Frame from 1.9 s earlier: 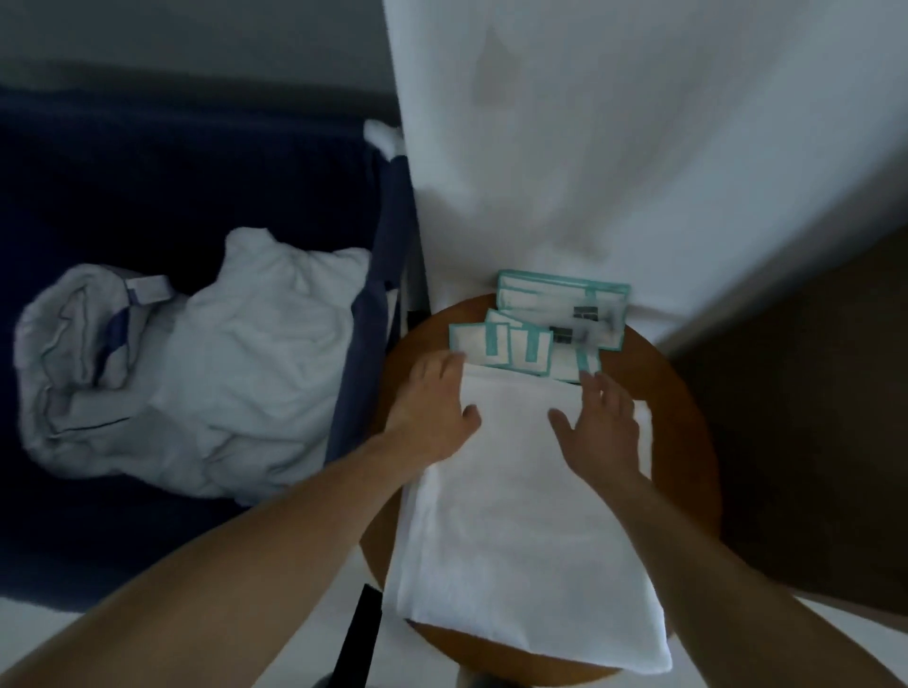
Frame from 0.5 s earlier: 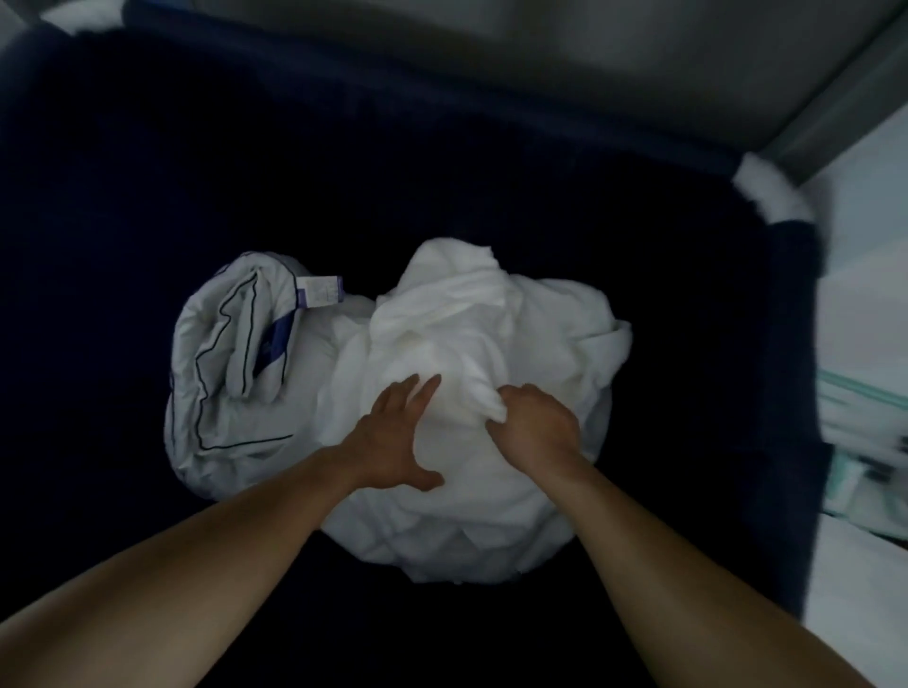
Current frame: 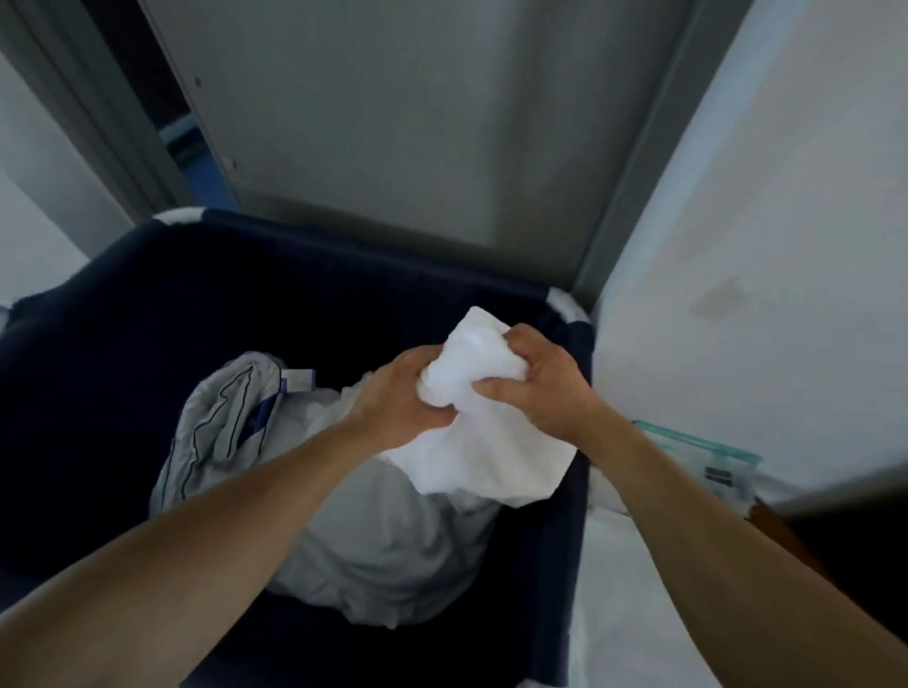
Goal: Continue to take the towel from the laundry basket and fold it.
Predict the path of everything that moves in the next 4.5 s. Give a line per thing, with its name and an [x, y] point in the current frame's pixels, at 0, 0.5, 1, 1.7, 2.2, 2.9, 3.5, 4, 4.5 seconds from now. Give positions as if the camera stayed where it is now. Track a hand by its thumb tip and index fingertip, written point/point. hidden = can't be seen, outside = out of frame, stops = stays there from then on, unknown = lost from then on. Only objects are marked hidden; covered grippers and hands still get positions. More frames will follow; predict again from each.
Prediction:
white towel: [480, 418] outside outside outside outside hidden hidden hidden hidden
left hand: [460, 414]/[448, 356] outside outside outside outside outside outside unknown
right hand: [470, 385]/[487, 356] outside outside outside outside outside unknown

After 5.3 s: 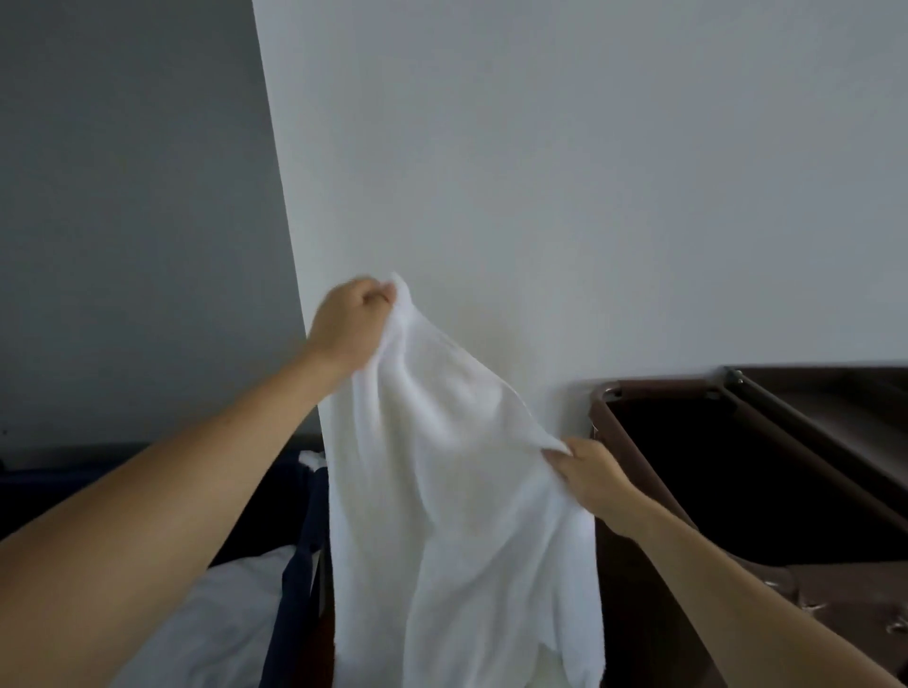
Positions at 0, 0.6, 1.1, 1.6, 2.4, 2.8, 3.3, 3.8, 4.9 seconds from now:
white towel: [454, 518] [467, 545] [463, 515] [475, 469] [500, 565] [484, 453] [532, 523] [516, 541] [507, 450]
left hand: [390, 284]/[376, 319] [505, 389]/[496, 408] [478, 308]/[446, 337] [447, 187]/[423, 226] [505, 440]/[503, 461] [463, 169]/[460, 196] [429, 373]/[411, 392] [506, 368]/[490, 395] [446, 229]/[461, 238]
right hand: [543, 452]/[539, 471] [504, 394]/[503, 403] [503, 432]/[513, 452] [513, 445]/[517, 454] [508, 432]/[519, 428] [549, 405]/[546, 399] [615, 356]/[628, 373] [540, 441]/[547, 436] [617, 383]/[615, 398]

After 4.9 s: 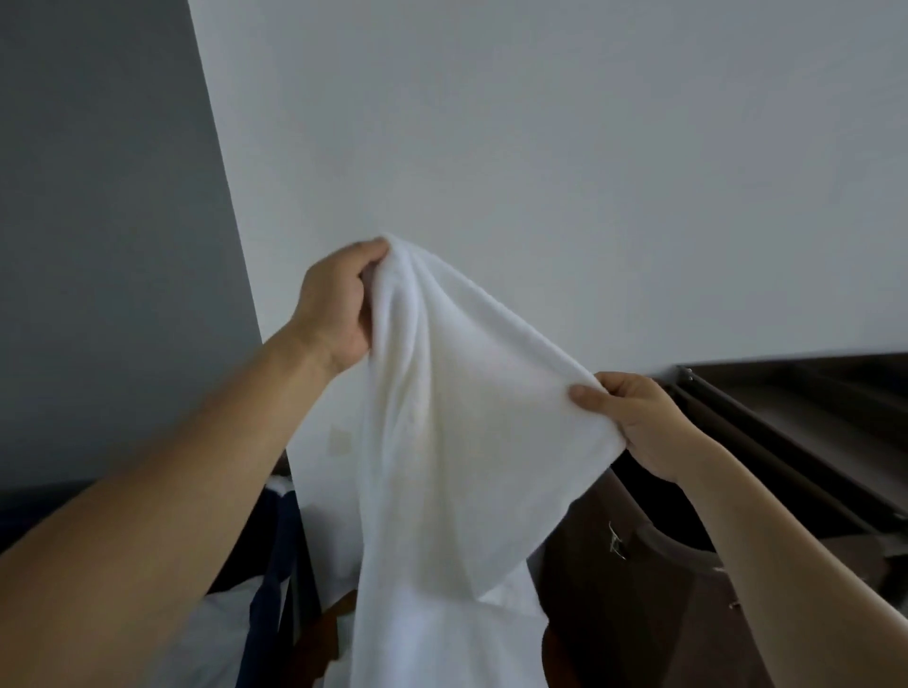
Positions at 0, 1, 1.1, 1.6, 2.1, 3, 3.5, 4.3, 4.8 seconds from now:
white towel: [461, 461] [442, 578] [445, 577] [451, 582] [440, 557] [441, 495] [400, 490] [405, 470] [392, 475]
left hand: [391, 250]/[406, 259] [432, 430]/[439, 453] [435, 431]/[442, 454] [433, 447]/[449, 469] [415, 411]/[421, 434] [421, 309]/[426, 324] [320, 237]/[331, 256] [360, 218]/[373, 238] [369, 232]/[384, 252]
right hand: [562, 390]/[563, 404] [454, 461]/[478, 464] [452, 450]/[478, 461] [451, 461]/[476, 468] [438, 450]/[461, 463] [460, 384]/[471, 385] [450, 424]/[470, 446] [464, 438]/[468, 436] [428, 443]/[403, 426]

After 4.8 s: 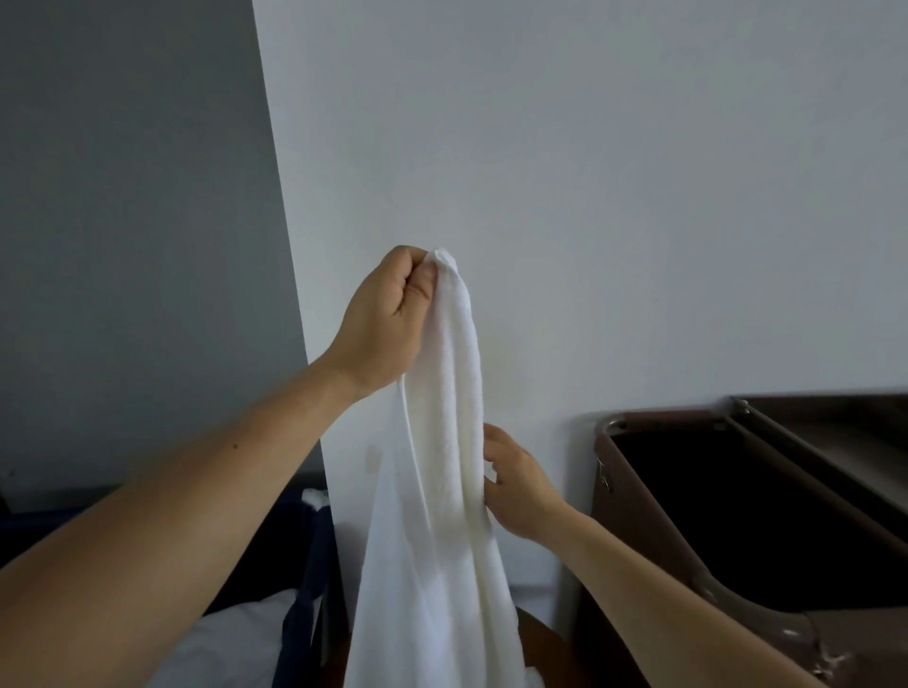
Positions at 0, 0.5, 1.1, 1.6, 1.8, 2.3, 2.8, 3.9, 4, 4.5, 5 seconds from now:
white towel: [436, 504] [433, 502] [427, 545] [434, 555] [434, 547] [473, 592] [456, 597] [443, 553] [439, 554] [424, 559] [447, 571]
left hand: [425, 260]/[437, 280] [366, 241]/[374, 264] [303, 310]/[304, 336] [299, 325]/[303, 353] [297, 322]/[303, 352] [473, 448]/[496, 435] [471, 454]/[469, 464] [390, 344]/[383, 359] [381, 353]/[373, 369] [342, 371]/[332, 390] [348, 386]/[338, 402]
right hand: [470, 470]/[445, 451] [503, 482]/[517, 506] [539, 516]/[544, 528] [557, 501]/[559, 493] [557, 488]/[562, 480] [485, 457]/[492, 470] [481, 476]/[487, 465] [606, 531]/[604, 543] [608, 526]/[603, 529] [615, 518]/[619, 528] [636, 485]/[650, 475]

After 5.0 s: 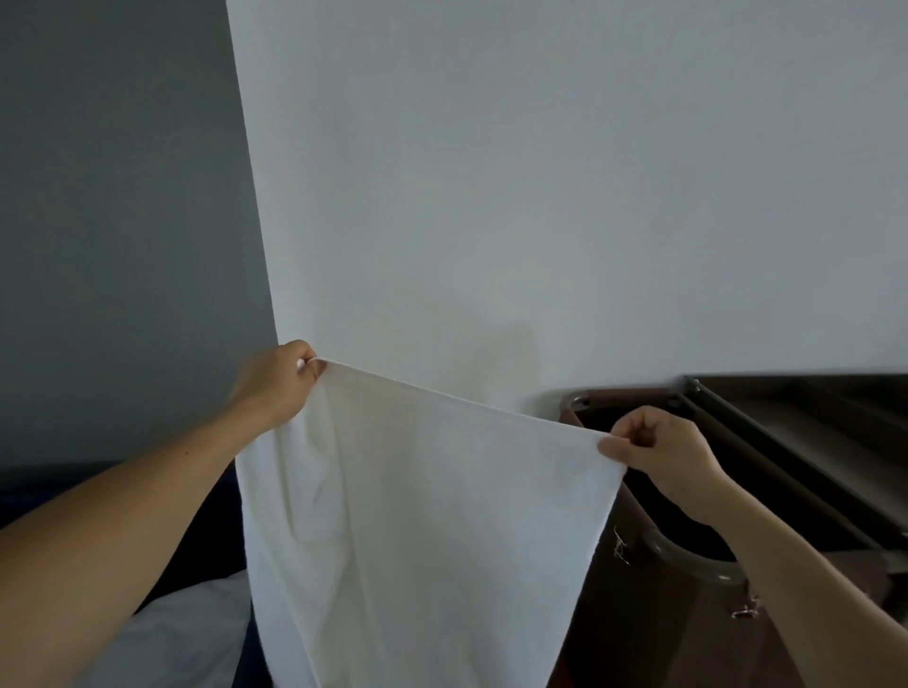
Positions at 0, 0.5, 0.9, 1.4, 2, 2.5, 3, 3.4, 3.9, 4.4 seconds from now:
white towel: [418, 532] [440, 561] [458, 594] [456, 590] [400, 562] [402, 533] [412, 415] [414, 402] [402, 434] [385, 442]
left hand: [320, 357]/[310, 373] [402, 394]/[397, 373] [471, 437]/[470, 439] [468, 460]/[467, 453] [408, 372]/[399, 358] [368, 340]/[362, 325] [245, 186]/[239, 173] [202, 186]/[202, 173] [215, 249]/[215, 238] [224, 273]/[230, 275]
right hand: [596, 450]/[608, 441] [528, 442]/[533, 429] [496, 447]/[490, 433] [483, 462]/[470, 429] [473, 595]/[471, 550] [493, 571]/[498, 560] [561, 227]/[581, 250] [535, 194]/[568, 211] [526, 263]/[533, 259] [536, 240]/[537, 249]

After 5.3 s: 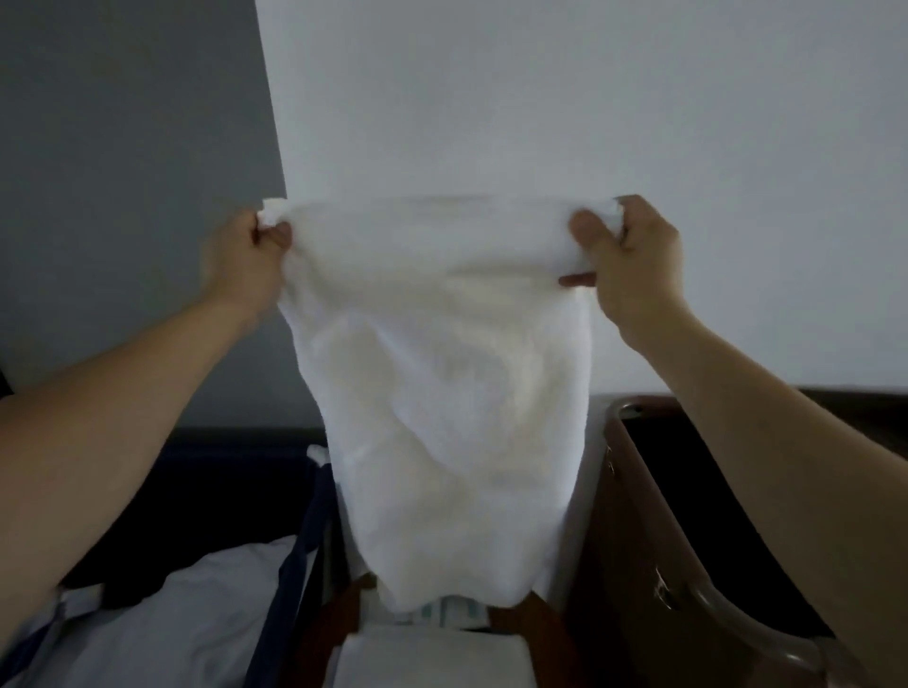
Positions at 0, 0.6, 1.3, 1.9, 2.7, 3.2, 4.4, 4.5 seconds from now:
white towel: [447, 397] [480, 444] [458, 433] [422, 602] outside outside stops
left hand: [287, 221]/[289, 230] [302, 229]/[304, 237] [290, 248]/[291, 251] [211, 438]/[222, 428] outside [370, 642]/[366, 645] outside outside
right hand: [580, 213]/[588, 220] [633, 189]/[645, 212] [591, 239]/[601, 250] [584, 430]/[596, 433] outside [530, 657]/[537, 662] outside outside

